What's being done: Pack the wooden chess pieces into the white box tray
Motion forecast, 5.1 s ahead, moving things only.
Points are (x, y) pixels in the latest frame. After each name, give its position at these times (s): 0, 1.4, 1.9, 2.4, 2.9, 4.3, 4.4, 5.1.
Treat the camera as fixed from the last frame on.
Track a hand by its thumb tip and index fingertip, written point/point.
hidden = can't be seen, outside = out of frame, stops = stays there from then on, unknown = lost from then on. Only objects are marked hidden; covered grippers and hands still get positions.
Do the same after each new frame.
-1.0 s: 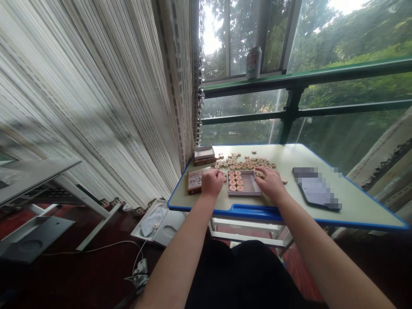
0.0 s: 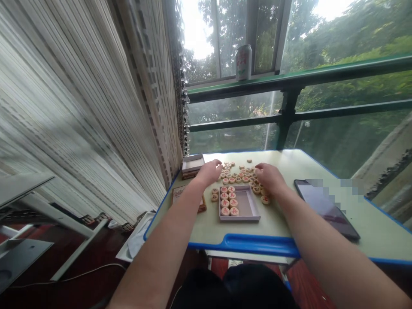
round wooden chess piece with black character: hidden hidden hidden (250, 172) (246, 190) stops
left hand: (219, 166)/(221, 166) (214, 180)/(227, 179) (215, 180)/(226, 178) (215, 180)/(226, 178) (220, 182)/(230, 179) (221, 181)/(229, 180) (221, 181)/(230, 180) (226, 178)/(232, 180)
right hand: (257, 170)/(254, 168) (257, 175)/(252, 173) (254, 174)/(252, 171) (249, 175)/(247, 173) (248, 194)/(241, 190) (248, 189)/(242, 189) (248, 186)/(244, 186) (251, 178)/(252, 178)

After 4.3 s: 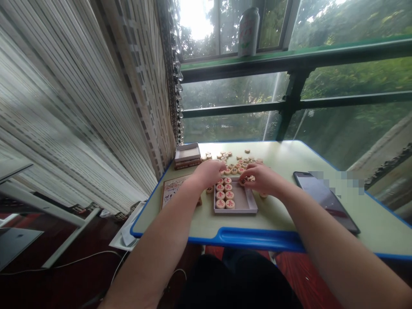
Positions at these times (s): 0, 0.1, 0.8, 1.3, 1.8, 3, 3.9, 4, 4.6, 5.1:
round wooden chess piece with black character: hidden hidden hidden (243, 169) (244, 183) (244, 189) stops
right hand: (245, 182)/(239, 181) (246, 178)/(241, 178) (248, 170)/(250, 170) (245, 173)/(238, 170) (247, 189)/(242, 183) (247, 193)/(240, 190) (244, 186)/(240, 183) (247, 175)/(243, 172) (252, 169)/(251, 165) (236, 174)/(234, 171)

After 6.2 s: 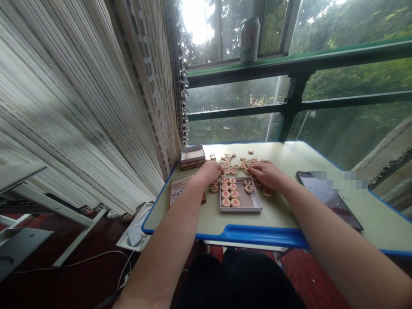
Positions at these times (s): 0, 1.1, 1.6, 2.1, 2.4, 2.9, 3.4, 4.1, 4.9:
round wooden chess piece with dark character: hidden hidden hidden (254, 173) (247, 181) stops
left hand: (216, 174)/(224, 173) (226, 174)/(225, 175) (221, 173)/(223, 173) (218, 170)/(222, 171) (218, 171)/(222, 170) (218, 170)/(223, 171) (221, 172)/(222, 174) (218, 172)/(222, 172) (222, 172)/(222, 172)
right hand: (250, 169)/(247, 172) (255, 170)/(251, 169) (262, 174)/(251, 171) (254, 177)/(253, 174) (251, 183)/(245, 179) (248, 182)/(244, 182) (251, 181)/(249, 179) (247, 182)/(247, 180) (259, 178)/(257, 177)

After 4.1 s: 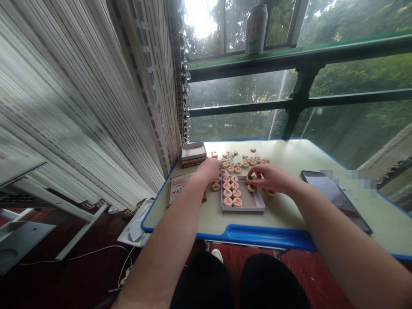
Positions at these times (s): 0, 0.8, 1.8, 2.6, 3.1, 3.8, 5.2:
right hand: (249, 181)/(248, 179) (262, 177)/(259, 175) (256, 174)/(257, 174) (255, 172)/(257, 173) (263, 162)/(265, 167) (259, 172)/(257, 170) (253, 162)/(254, 156)

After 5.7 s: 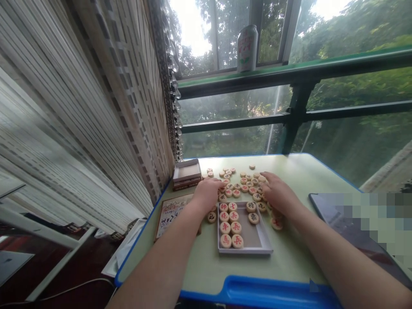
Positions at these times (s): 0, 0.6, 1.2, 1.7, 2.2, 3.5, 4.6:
left hand: (213, 191)/(226, 188) (232, 184)/(232, 182) (229, 178)/(226, 187) (231, 180)/(232, 190) (215, 184)/(220, 180) (215, 201)/(216, 198) (218, 198)/(218, 195)
right hand: (261, 183)/(257, 175) (250, 186)/(247, 184) (254, 185)/(248, 181) (255, 187)/(247, 185) (250, 189)/(244, 188) (274, 207)/(270, 199) (267, 216)/(266, 210)

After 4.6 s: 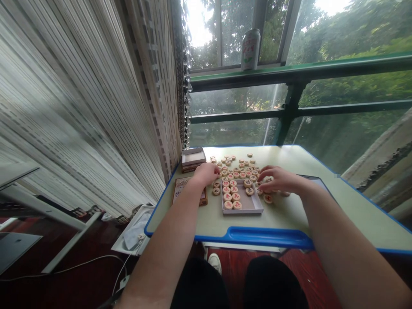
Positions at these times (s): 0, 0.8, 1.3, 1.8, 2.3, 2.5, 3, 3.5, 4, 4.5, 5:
round wooden chess piece with red character: hidden hidden (262, 184) (250, 191) stops
right hand: (259, 188)/(258, 185) (262, 190)/(258, 187) (260, 185)/(261, 183) (250, 193)/(248, 187) (250, 193)/(247, 189) (248, 193)/(247, 189) (262, 172)/(259, 171) (262, 180)/(257, 177) (257, 184)/(254, 182) stops

